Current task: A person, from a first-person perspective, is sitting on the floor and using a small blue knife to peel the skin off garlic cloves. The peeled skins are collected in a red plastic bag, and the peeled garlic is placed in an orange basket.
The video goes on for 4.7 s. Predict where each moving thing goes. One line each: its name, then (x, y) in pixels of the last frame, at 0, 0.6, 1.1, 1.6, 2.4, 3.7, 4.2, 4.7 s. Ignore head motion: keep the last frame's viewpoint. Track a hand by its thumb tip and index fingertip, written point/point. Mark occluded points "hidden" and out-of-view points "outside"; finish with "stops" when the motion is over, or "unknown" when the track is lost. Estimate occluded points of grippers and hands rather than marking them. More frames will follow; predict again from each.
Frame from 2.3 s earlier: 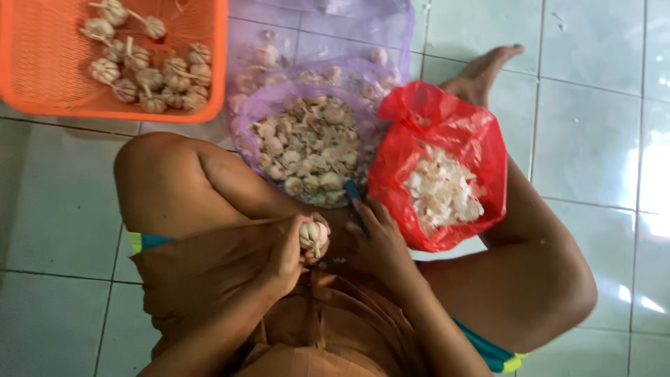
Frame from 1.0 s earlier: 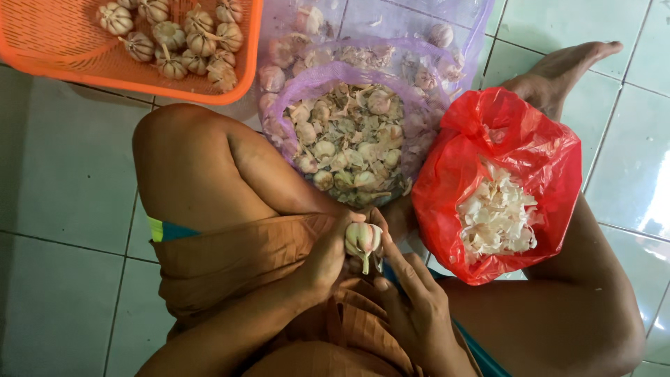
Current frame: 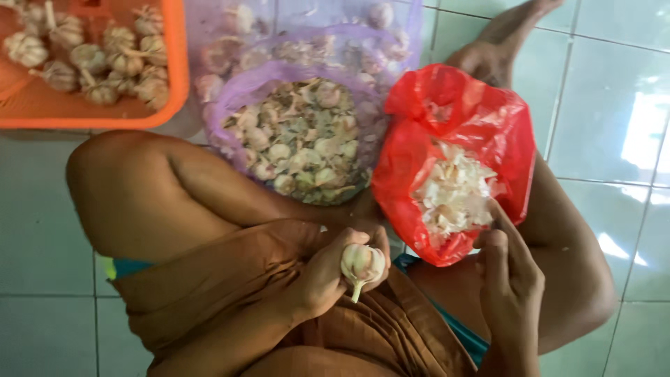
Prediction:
whole garlic bulb with stem: (361, 263) (402, 272) (406, 274) (407, 258) (418, 270) (428, 259) (425, 260) (424, 273)
small blue knife: hidden (485, 302) (493, 296) (454, 299) (494, 305) (513, 289) (506, 262) (480, 292)
left hand: (369, 234)/(382, 264) (407, 239)/(423, 255) (417, 241)/(424, 258) (407, 226)/(423, 237) (413, 235)/(429, 255) (431, 227)/(443, 254) (430, 235)/(438, 254) (428, 228)/(446, 251)
right hand: (497, 233)/(491, 204) (437, 298)/(439, 270) (441, 282)/(442, 276) (448, 305)/(445, 253) (465, 283)/(468, 260) (496, 284)/(491, 242) (495, 259)/(492, 231) (445, 299)/(441, 254)

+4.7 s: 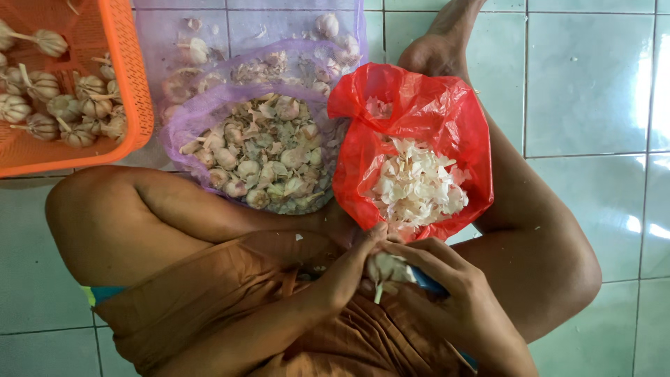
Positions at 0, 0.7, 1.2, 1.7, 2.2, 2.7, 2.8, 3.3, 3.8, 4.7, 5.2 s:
whole garlic bulb with stem: (385, 268) (380, 261) (384, 269) (384, 266) (384, 266) (387, 270) (387, 270) (386, 272) (389, 277) stops
small blue knife: (424, 280) (412, 292) (440, 260) (420, 300) (435, 285) (417, 305) (416, 302) (436, 289) (419, 303) (459, 304) hidden
left hand: (383, 223)/(408, 244) (378, 231)/(398, 230) (386, 238)/(405, 251) (383, 237)/(388, 252) (388, 240)/(398, 254) (387, 238)/(399, 253) (387, 237)/(402, 257) (386, 247)/(384, 264) (388, 249)/(386, 274) (387, 253)/(383, 275) (392, 268)/(397, 254)
right hand: (391, 291)/(383, 246) (390, 302)/(401, 258) (423, 257)/(420, 236) (398, 310)/(405, 273) (420, 282)/(417, 261) (399, 315)/(401, 263) (396, 312)/(401, 262) (426, 284)/(420, 260) (407, 317)/(399, 266) (425, 295)/(414, 258) (417, 320)/(401, 278)

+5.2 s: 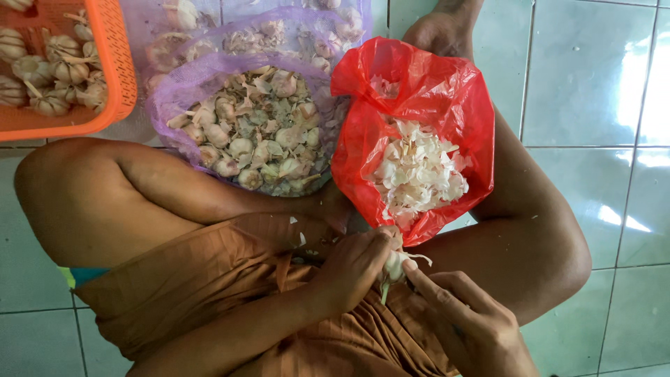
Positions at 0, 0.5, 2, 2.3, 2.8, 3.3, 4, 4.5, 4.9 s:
whole garlic bulb with stem: (394, 265) (395, 263) (395, 277) (396, 280) (382, 269) (370, 278) (366, 294) (372, 303) (378, 325)
small blue knife: hidden hidden (438, 263) (452, 235) (420, 296) (430, 272) (428, 335) (408, 360) outside
left hand: (394, 256)/(398, 241) (394, 251)/(393, 249) (393, 258)/(386, 263) (387, 249)/(376, 274) (374, 232)/(372, 255) (377, 239)/(373, 273) (378, 253)/(379, 284) (386, 265)/(391, 300) (388, 285)/(399, 327)
right hand: (421, 309)/(407, 267) (412, 312)/(410, 267) (408, 259)/(410, 268) (430, 219)/(426, 224) (371, 296)/(385, 261) (405, 263)/(395, 259) (393, 309)/(386, 304) (392, 362)/(396, 315) outside/(404, 362)

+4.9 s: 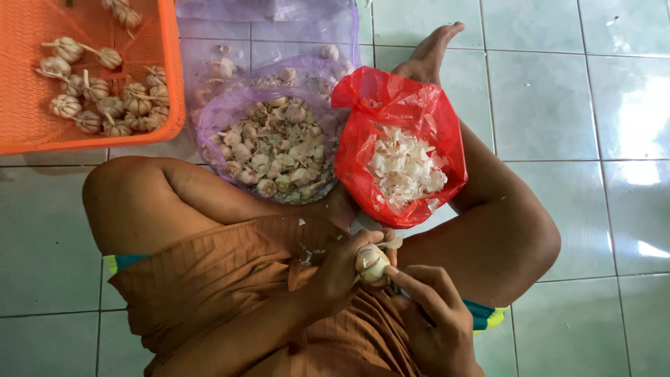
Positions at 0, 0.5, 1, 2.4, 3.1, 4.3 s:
whole garlic bulb with stem: (372, 263) (371, 269) (375, 277) (378, 276) stops
small blue knife: (417, 307) (402, 305) (404, 293) (396, 308) (405, 319) (406, 322)
left hand: (379, 231)/(389, 262) (385, 238)/(386, 268) (385, 246)/(389, 274) (380, 246)/(384, 270) (380, 248)/(374, 264) (384, 246)/(377, 262)
right hand: (397, 292)/(391, 272) (386, 313)/(388, 272) (403, 305)/(394, 284) (394, 321)/(388, 292) (393, 322)/(393, 272) (394, 330)/(395, 275)

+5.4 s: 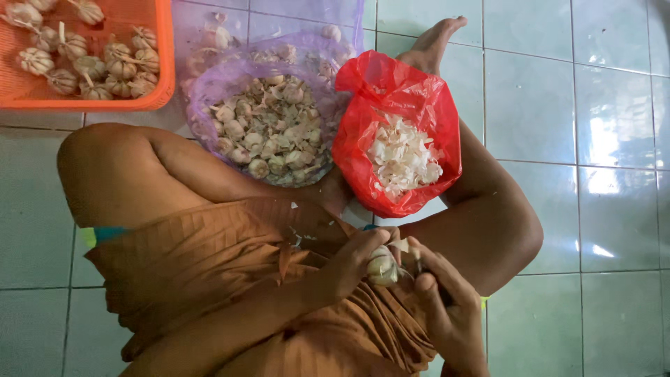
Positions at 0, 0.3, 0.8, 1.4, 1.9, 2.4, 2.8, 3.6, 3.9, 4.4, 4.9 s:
whole garlic bulb with stem: (382, 268) (385, 270) (373, 257) (362, 245) (373, 261) (344, 232) (331, 215) (270, 127) (174, 66) (115, 30) (115, 30)
small blue knife: (431, 283) (425, 264) (421, 185) (389, 252) (436, 217) (438, 166) (360, 224) (248, 156) (150, 81) (252, 123) (240, 113)
left hand: (388, 233)/(390, 263) (396, 236)/(386, 257) (369, 226)/(369, 252) (354, 216)/(357, 235) (378, 242)/(351, 261) (327, 227)/(306, 237) (300, 201)/(291, 224) (317, 186)/(312, 196) (311, 175)/(317, 175) (308, 188)/(308, 187) (304, 190)/(311, 186)
right hand: (422, 278)/(412, 245) (395, 250)/(398, 260) (401, 175)/(409, 155) (364, 239)/(360, 249) (412, 190)/(412, 193) (420, 170)/(432, 161) (335, 222)/(330, 199) (226, 137)/(241, 153) (95, 67)/(112, 66) (232, 129)/(237, 122) (214, 128)/(223, 104)

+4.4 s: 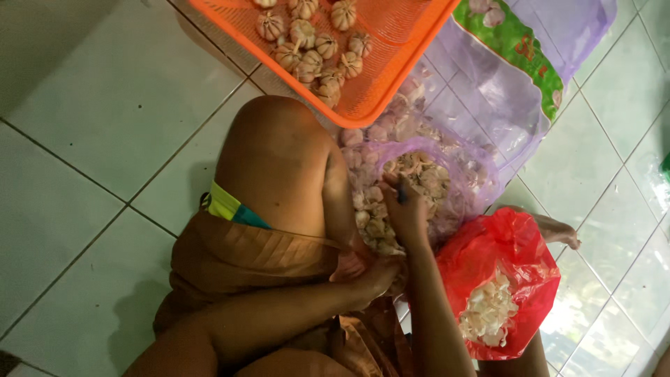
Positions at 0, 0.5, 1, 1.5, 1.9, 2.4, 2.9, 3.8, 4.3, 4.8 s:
small blue knife: (401, 192) (415, 193) (492, 358) (491, 318) (395, 208) (392, 201) (477, 301) outside outside outside
small pale garlic bulb: hidden (389, 185) (473, 316) (464, 290) (380, 189) stops
small pale garlic bulb: hidden hidden hidden hidden hidden hidden (440, 284) outside (501, 346) (478, 328)
left hand: (400, 276)/(405, 280) (393, 271)/(400, 272) (413, 281)/(414, 296) (433, 336)/(428, 344) (388, 319)/(394, 320) (410, 303)/(393, 310) (410, 294)/(393, 307) (486, 347)/(486, 366) (494, 318)/(501, 341) (485, 300)/(496, 327)
right hand: (383, 185)/(385, 176) (387, 190)/(402, 169) (480, 334)/(483, 308) (463, 307)/(471, 287) (389, 208)/(395, 196) (396, 216)/(391, 190) (447, 293)/(452, 294) outside (531, 363)/(525, 360) (561, 360)/(554, 354)

